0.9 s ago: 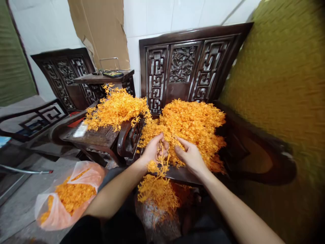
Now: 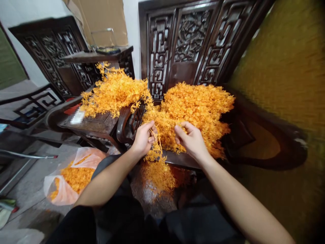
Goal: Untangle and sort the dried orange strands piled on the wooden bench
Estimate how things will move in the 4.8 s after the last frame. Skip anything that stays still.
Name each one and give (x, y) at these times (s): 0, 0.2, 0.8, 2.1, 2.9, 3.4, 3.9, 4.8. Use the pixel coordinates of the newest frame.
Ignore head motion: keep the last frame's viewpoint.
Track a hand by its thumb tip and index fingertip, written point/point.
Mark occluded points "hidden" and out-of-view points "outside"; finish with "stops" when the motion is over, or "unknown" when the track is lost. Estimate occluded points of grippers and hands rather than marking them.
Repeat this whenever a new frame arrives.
orange branching stem: (157, 155) (157, 157) (157, 156) (153, 152) (153, 155) (147, 153) (159, 147) (163, 138)
left hand: (157, 119)/(152, 129) (157, 122)/(153, 131) (163, 127)/(159, 134) (164, 128)/(156, 133) (163, 132)/(155, 136) (158, 130)/(149, 133) (163, 134)/(155, 138) (163, 125)/(158, 134)
right hand: (174, 126)/(176, 130) (175, 128)/(171, 121) (170, 129)/(170, 132) (178, 123)/(174, 119) (179, 126)/(180, 132) (194, 113)/(196, 123) (181, 113)/(183, 122) (171, 131)/(169, 132)

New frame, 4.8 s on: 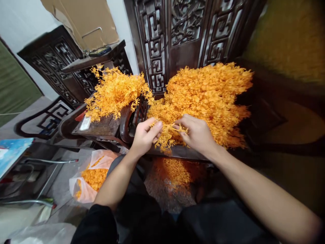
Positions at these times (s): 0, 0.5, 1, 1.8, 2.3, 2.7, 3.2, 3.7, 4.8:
orange branching stem: (166, 134) (169, 139) (165, 128) (173, 134) (172, 127) (163, 128) (156, 123) (164, 134) (166, 146)
left hand: (162, 121)/(160, 131) (169, 127)/(162, 129) (171, 130)/(159, 121) (168, 126)/(167, 122) (156, 119)/(155, 120) (151, 116)/(149, 122) (151, 115)/(149, 120) (159, 121)/(156, 127) (154, 126)/(145, 130)
right hand: (174, 126)/(173, 127) (172, 127)/(170, 126) (168, 130)/(169, 132) (183, 119)/(185, 122) (181, 115)/(189, 120) (192, 110)/(192, 113) (163, 111)/(163, 100) (165, 103)/(152, 103) (190, 86)/(188, 97)

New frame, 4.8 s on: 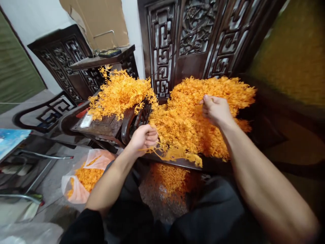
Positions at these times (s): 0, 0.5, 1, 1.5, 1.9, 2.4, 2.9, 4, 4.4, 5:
orange branching stem: (168, 152) (151, 136) (157, 151) (168, 155) (153, 147) (163, 150) (152, 147) (165, 137) (174, 143) (177, 153)
left hand: (158, 130)/(148, 134) (145, 123)/(142, 128) (161, 134)/(152, 135) (164, 131)/(155, 134) (154, 123)/(146, 128) (161, 122)/(152, 128) (143, 122)/(135, 128) (158, 123)/(155, 130) (181, 137)/(178, 136) (183, 127)/(177, 135)
right hand: (197, 95)/(193, 105) (186, 100)/(164, 120) (202, 94)/(199, 102) (176, 117)/(175, 127) (189, 106)/(184, 113) (169, 126)/(168, 127) unknown

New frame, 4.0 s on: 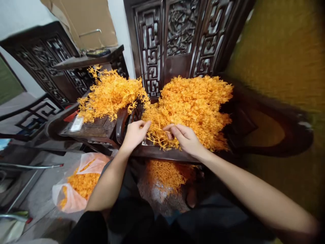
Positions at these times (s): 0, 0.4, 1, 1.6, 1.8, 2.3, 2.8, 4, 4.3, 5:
orange branching stem: (158, 134) (167, 139) (170, 148) (173, 147) (166, 150) (166, 141) (171, 143) (184, 150) (181, 178) (155, 158)
left hand: (151, 121)/(149, 128) (172, 132)/(170, 132) (174, 123)/(169, 131) (177, 134)/(171, 135) (169, 135)/(165, 135) (167, 129)/(162, 130) (174, 137)/(166, 138) (188, 138)/(181, 141) (187, 176)/(182, 172) (164, 134)/(159, 139)
right hand: (170, 128)/(163, 132) (167, 137)/(172, 146) (164, 127)/(165, 115) (171, 119)/(170, 122) (195, 96)/(194, 103) (183, 103)/(180, 108) (188, 95)/(187, 103) (196, 92)/(192, 112) (209, 83)/(199, 92) unknown

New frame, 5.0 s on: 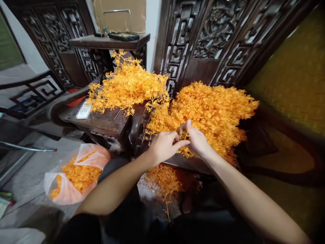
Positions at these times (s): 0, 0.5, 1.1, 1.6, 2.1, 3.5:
orange branching stem: (174, 166) (187, 155) (186, 141) (191, 167) hidden hidden
left hand: (189, 141)/(180, 145) (194, 148)/(187, 154) (187, 134)/(181, 143) (194, 160)/(185, 161) (182, 176)/(182, 177) (135, 96)/(127, 85)

